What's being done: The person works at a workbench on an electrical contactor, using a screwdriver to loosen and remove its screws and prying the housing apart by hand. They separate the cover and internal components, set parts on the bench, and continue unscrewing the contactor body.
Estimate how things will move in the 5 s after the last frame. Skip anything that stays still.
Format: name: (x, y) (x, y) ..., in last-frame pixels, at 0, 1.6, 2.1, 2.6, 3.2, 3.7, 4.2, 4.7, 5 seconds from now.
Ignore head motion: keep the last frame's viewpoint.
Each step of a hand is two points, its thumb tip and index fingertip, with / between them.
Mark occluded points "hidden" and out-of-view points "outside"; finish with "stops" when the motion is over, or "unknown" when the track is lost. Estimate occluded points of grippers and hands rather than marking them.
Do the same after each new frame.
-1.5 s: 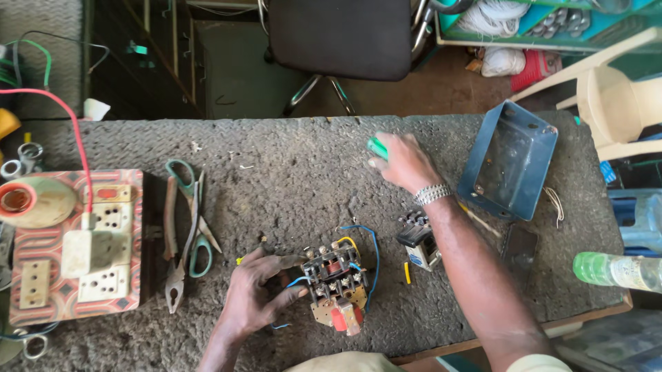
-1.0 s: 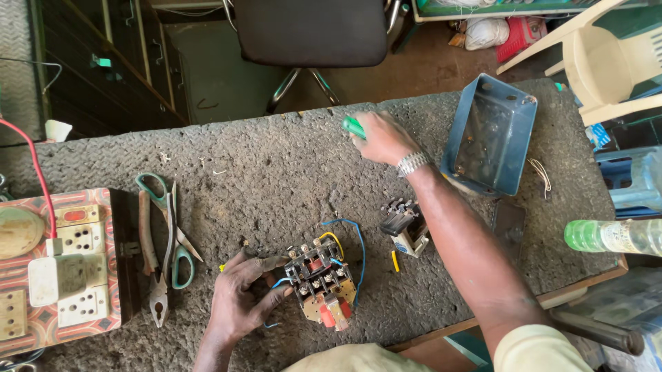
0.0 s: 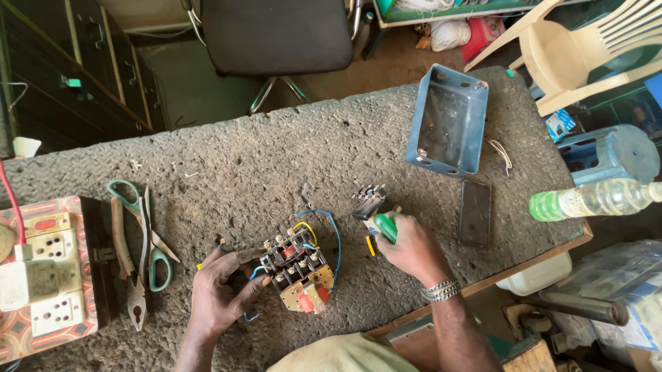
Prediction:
green-handled screwdriver with yellow shaft: (393, 232) (385, 249) (333, 302) (433, 135) outside outside (422, 221) (350, 262) (314, 269)
small contactor component with blue-and-white label: (372, 210) (422, 186) stops
left hand: (269, 282)/(257, 252) (239, 281)/(214, 253) (283, 312)/(294, 294) (178, 272)/(171, 242) (385, 347)/(401, 292) (370, 343)/(376, 287) (275, 275)/(268, 235) (265, 270)/(266, 239) (265, 271)/(271, 241)
right hand: (379, 234)/(386, 229) (362, 249)/(376, 245) (319, 315)/(331, 296) (421, 87)/(421, 92) outside outside (555, 201)/(443, 221) (416, 264)/(376, 258) (374, 272)/(361, 272)

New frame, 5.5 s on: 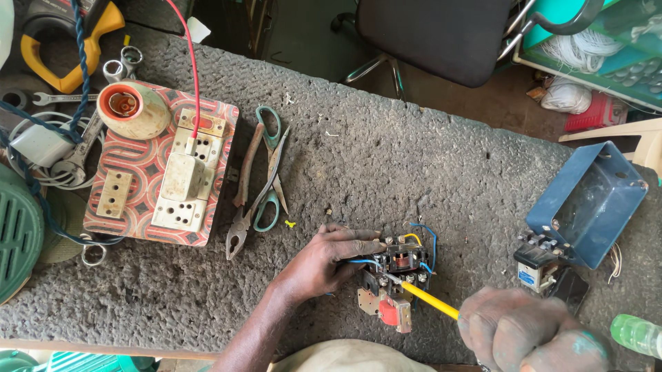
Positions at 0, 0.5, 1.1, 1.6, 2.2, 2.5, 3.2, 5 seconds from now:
green-handled screwdriver with yellow shaft: (471, 320) (470, 323) (466, 326) (451, 322) (474, 323) (485, 315) (493, 331) (496, 330)
right hand: outside/(534, 371) outside outside outside/(531, 369) outside/(519, 329) (556, 356)/(517, 294) (593, 371)/(533, 338) (611, 339)/(577, 299)

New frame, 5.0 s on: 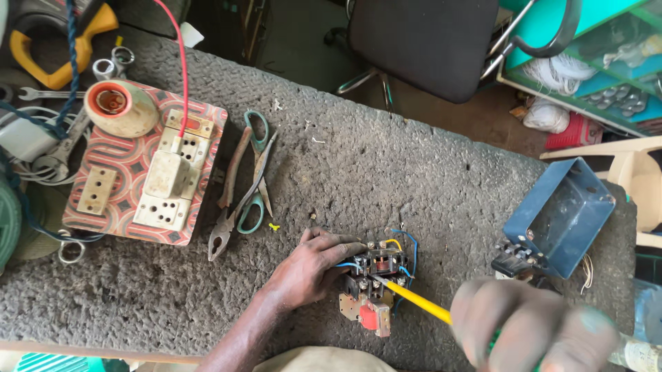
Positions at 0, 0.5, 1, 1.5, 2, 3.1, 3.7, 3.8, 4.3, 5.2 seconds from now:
green-handled screwdriver with yellow shaft: (462, 324) (465, 325) (489, 339) (487, 339) (481, 340) (480, 326) (476, 324) (467, 332) (441, 332) (482, 338)
right hand: (566, 332)/(535, 293) (516, 312)/(487, 309) outside/(510, 348) (528, 346)/(485, 333) (518, 369)/(499, 348) (573, 359)/(560, 348) (536, 347)/(513, 313) (521, 332)/(501, 312) outside/(462, 337) outside/(524, 351)

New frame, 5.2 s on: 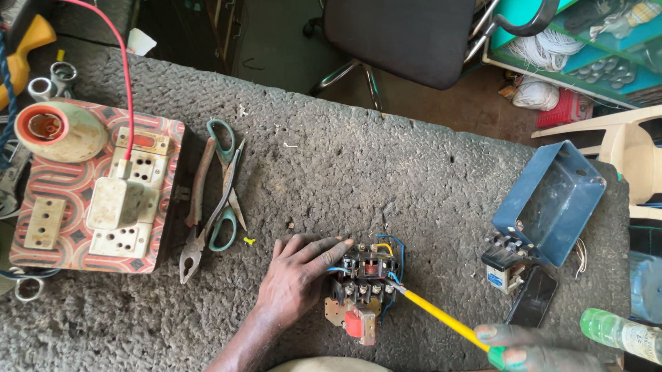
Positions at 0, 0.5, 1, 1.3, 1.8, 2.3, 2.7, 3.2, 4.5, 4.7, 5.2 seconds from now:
green-handled screwdriver with yellow shaft: (474, 338) (478, 335) (474, 338) (459, 333) (479, 320) (475, 310) (578, 297) (428, 263) (426, 269) (419, 262) (397, 274)
contactor body with brass plate and red button: (356, 311) (355, 312) (356, 311) (356, 310) (356, 310) (357, 303) (357, 303) (357, 303) (357, 307) (356, 307) (340, 281)
black contactor coil block with blue and yellow wires: (369, 266) (368, 266) (370, 264) (369, 264) (367, 266) (355, 246) (339, 236) (309, 241) (505, 303) (498, 301) (498, 301)
left hand: (329, 283)/(348, 239) (329, 282)/(348, 240) (326, 277)/(349, 239) (327, 278)/(346, 240) (325, 271)/(342, 241) (314, 257)/(324, 231) (302, 238)/(303, 212) (276, 245)/(276, 211) (349, 340)/(344, 259) (353, 336)/(342, 270) (347, 311)/(319, 245)
right hand: outside/(517, 349) outside/(518, 349) (538, 367)/(518, 344) (512, 371)/(493, 343) (555, 338)/(534, 304) (498, 362)/(491, 318) (568, 289)/(608, 271) (411, 254)/(432, 228) (443, 295)/(466, 285) (420, 292)/(434, 276) (402, 301)/(402, 289)

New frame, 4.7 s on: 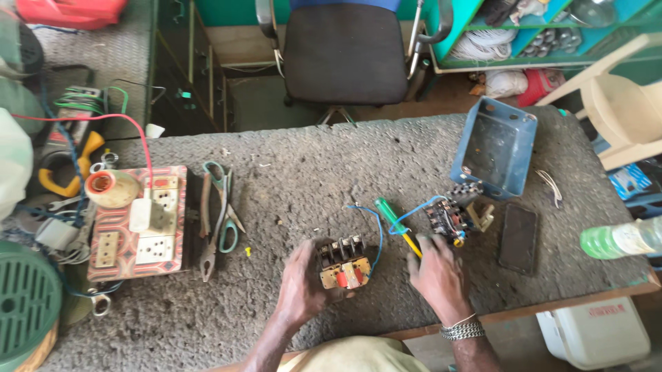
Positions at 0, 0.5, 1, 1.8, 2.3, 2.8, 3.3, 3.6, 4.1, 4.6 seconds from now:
green-handled screwdriver with yellow shaft: (400, 228) (384, 243) (407, 222) (424, 230) (405, 238) (392, 267) (377, 261) stops
contactor body with brass plate and red button: (344, 266) (326, 248) (326, 247) (294, 220) (299, 211) stops
left hand: (351, 293)/(327, 242) (341, 273)/(305, 227) (338, 275)/(310, 225) (314, 241)/(273, 206) (315, 233)/(279, 198) (291, 223)/(278, 193) stops
right hand: (411, 254)/(419, 238) (396, 265)/(394, 256) (407, 236)/(398, 225) (419, 239)/(456, 204) (431, 242)/(460, 225) (425, 283)/(418, 266) (406, 278)/(397, 265) (405, 276)/(394, 267) stops

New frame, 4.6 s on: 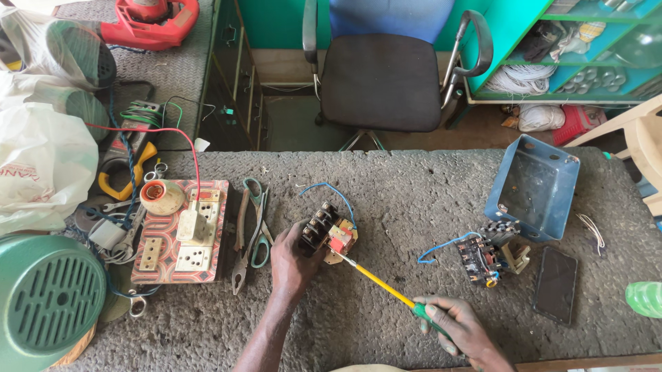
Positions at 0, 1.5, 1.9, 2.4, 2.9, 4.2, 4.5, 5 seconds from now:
green-handled screwdriver with yellow shaft: (399, 297) (404, 284) (393, 291) (404, 280) (410, 271) (417, 271) (415, 273) (408, 289)
left hand: (323, 250)/(310, 220) (325, 253)/(311, 223) (325, 252)/(310, 221) (330, 256)/(310, 233) stops
right hand: (430, 311)/(417, 303) (424, 305)/(412, 283) (414, 306)/(419, 300) (391, 278)/(392, 273) (383, 266)/(388, 263) (365, 256)/(367, 257) (355, 257)/(362, 253) (349, 259)/(352, 249)

